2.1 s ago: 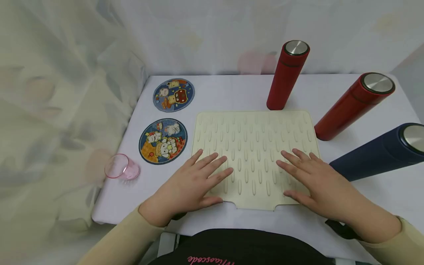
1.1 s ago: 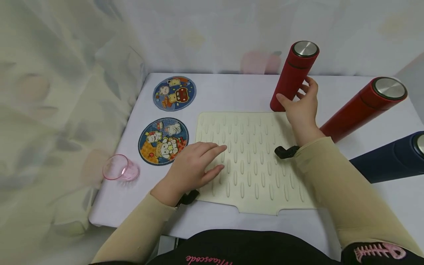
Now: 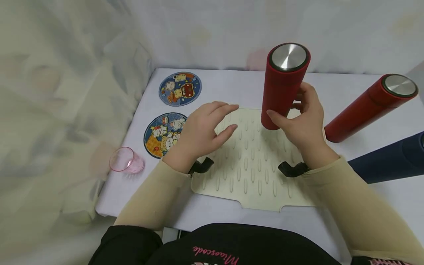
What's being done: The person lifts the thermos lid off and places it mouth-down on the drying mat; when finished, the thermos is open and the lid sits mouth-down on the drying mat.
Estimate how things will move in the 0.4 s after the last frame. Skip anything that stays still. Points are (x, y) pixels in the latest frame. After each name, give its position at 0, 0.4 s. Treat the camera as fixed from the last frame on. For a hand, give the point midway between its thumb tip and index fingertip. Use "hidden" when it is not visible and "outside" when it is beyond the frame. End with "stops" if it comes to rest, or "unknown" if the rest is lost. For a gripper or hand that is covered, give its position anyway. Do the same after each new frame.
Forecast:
matte red thermos body: (279, 99) (267, 133)
matte red thermos lid with steel top: (288, 62) (261, 101)
left hand: (233, 115) (240, 92)
right hand: (276, 94) (262, 124)

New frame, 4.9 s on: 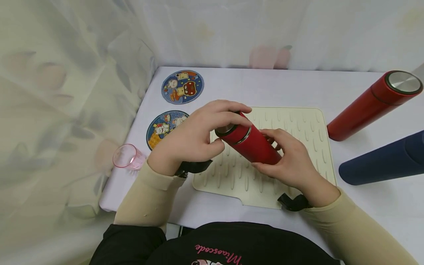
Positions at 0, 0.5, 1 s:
matte red thermos lid with steel top: (233, 130) (234, 127) (224, 116)
left hand: (231, 131) (237, 122) (226, 109)

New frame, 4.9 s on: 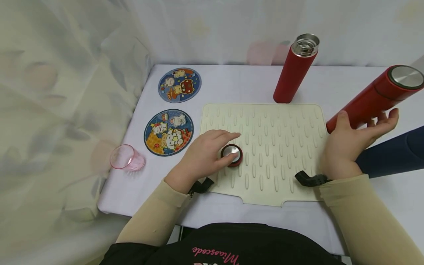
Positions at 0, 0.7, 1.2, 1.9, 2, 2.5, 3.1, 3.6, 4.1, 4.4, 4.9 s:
glossy red thermos body: (360, 109) (357, 109) (327, 110) (287, 139) (283, 141) (272, 148) (273, 149) (271, 151) (272, 149) (269, 149) (269, 150)
glossy red thermos lid with steel top: (401, 82) (397, 81) (345, 85) (269, 124) (261, 129) (250, 131) (245, 134) (241, 134) (246, 135) (242, 136) (239, 132)
left hand: (234, 145) (237, 143) (239, 130) (256, 124) (258, 131) (252, 132) (247, 136) (246, 134) (238, 139) (241, 138) (241, 128)
right hand: (367, 107) (359, 105) (326, 106) (279, 136) (276, 139) (266, 149) (266, 150) (264, 153) stops

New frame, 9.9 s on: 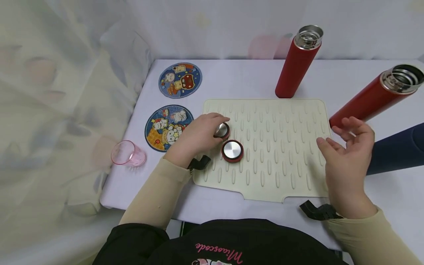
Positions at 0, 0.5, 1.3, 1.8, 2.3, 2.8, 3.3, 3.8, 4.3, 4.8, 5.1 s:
navy blue thermos body: (391, 152) (391, 152) (379, 154) (374, 150) (326, 149) (280, 148) (278, 152) (277, 156) (279, 153) (286, 152) (284, 153)
navy blue thermos lid with steel top: (418, 140) (418, 140) (419, 139) (368, 132) (318, 125) (268, 118) (257, 130) (248, 140) (243, 139) (254, 140) (248, 140)
left hand: (221, 129) (219, 122) (228, 134) (231, 137) (237, 131) (244, 116) (250, 138) (248, 142) (248, 139) (247, 144) (246, 146)

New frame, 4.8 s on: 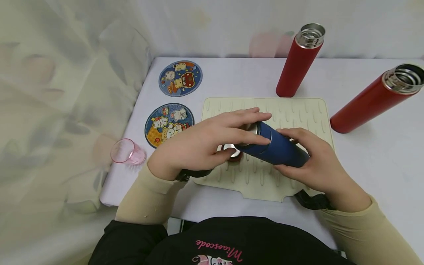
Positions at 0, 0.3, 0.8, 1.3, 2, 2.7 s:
navy blue thermos body: (286, 152) (283, 153) (283, 152) (282, 152) (277, 154) hidden
navy blue thermos lid with steel top: (254, 139) (248, 140) (248, 138) (248, 141) (240, 142) hidden

